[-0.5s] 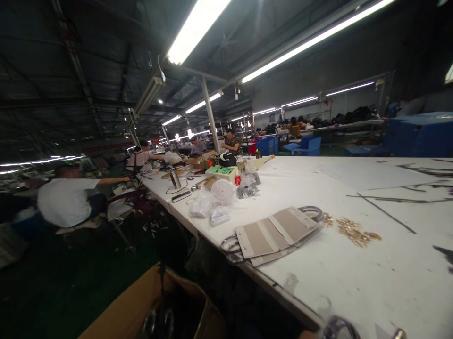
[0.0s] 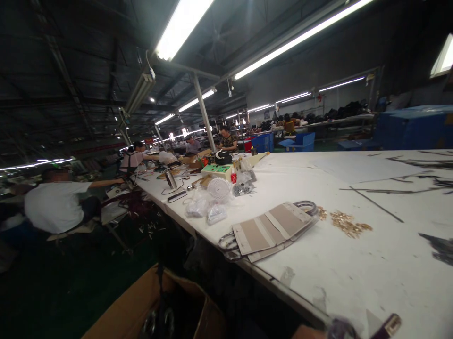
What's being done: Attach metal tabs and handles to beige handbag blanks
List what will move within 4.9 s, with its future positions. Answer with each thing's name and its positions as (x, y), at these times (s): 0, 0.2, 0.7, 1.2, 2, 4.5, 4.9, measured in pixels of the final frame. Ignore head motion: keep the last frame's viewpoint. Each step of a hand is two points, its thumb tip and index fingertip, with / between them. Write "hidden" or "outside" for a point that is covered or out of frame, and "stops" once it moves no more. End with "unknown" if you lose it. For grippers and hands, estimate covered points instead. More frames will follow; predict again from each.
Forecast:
burgundy and beige handbag blank with handles: hidden hidden outside outside (350, 337) outside outside

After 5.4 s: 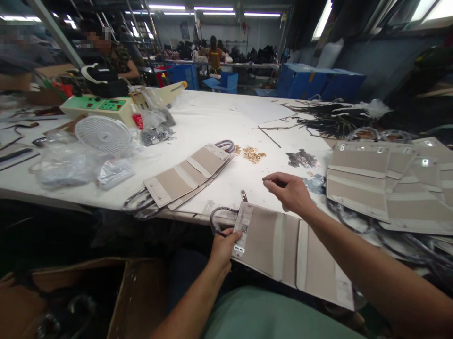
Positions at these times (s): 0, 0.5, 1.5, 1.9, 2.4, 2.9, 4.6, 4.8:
burgundy and beige handbag blank with handles: (289, 252) (291, 249) (284, 248) (283, 256) (286, 257) (287, 253) (276, 248) (280, 250)
small dark hand tool: (268, 179) (272, 211) (243, 199) (243, 208) (263, 205) (256, 208) hidden hidden
left hand: (244, 231)/(242, 231) (245, 227)/(243, 229) (243, 227)/(241, 231) (244, 227)/(241, 232) (244, 229)/(241, 231) (235, 231)/(231, 227) (240, 221)/(244, 207) (240, 221)/(243, 207)
right hand: (265, 182)/(263, 184) (268, 196)/(270, 211) (227, 197)/(239, 211) (231, 206)/(244, 218) (248, 201)/(258, 217) (253, 210)/(254, 211) unknown

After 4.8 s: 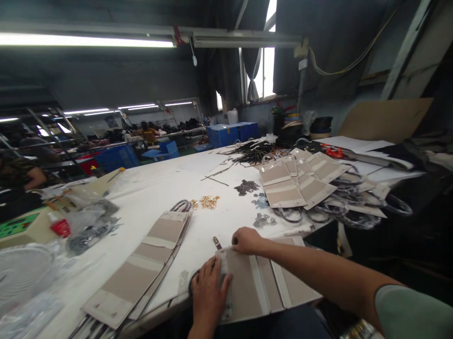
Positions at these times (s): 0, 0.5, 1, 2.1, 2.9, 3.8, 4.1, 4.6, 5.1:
burgundy and beige handbag blank with handles: (265, 278) (262, 272) (259, 271) (263, 281) (263, 286) (263, 283) (262, 281) (262, 277) (262, 276)
small silver metal tab: hidden hidden (258, 201) hidden hidden hidden hidden (221, 251) (221, 251)
left hand: (222, 274)/(220, 257) (221, 272)/(219, 255) (221, 273)/(219, 255) (227, 275)/(220, 258) (227, 278)/(219, 258) (228, 276)/(219, 257) (226, 274)/(219, 256) (220, 254)/(218, 259) (225, 255)/(221, 258)
right hand: (235, 245)/(235, 243) (264, 206)/(262, 204) (263, 205)/(262, 204) (226, 254)/(222, 258) (225, 254)/(223, 257) (224, 254)/(223, 257) (224, 254)/(224, 254) (226, 253)/(226, 252) (225, 248)/(226, 248)

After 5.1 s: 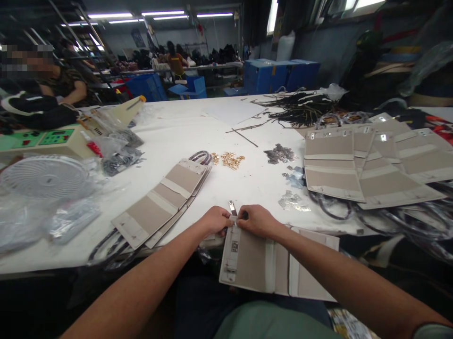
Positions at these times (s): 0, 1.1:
burgundy and beige handbag blank with handles: (276, 264) (268, 255)
right hand: (239, 219)/(240, 219) (235, 199)/(243, 215)

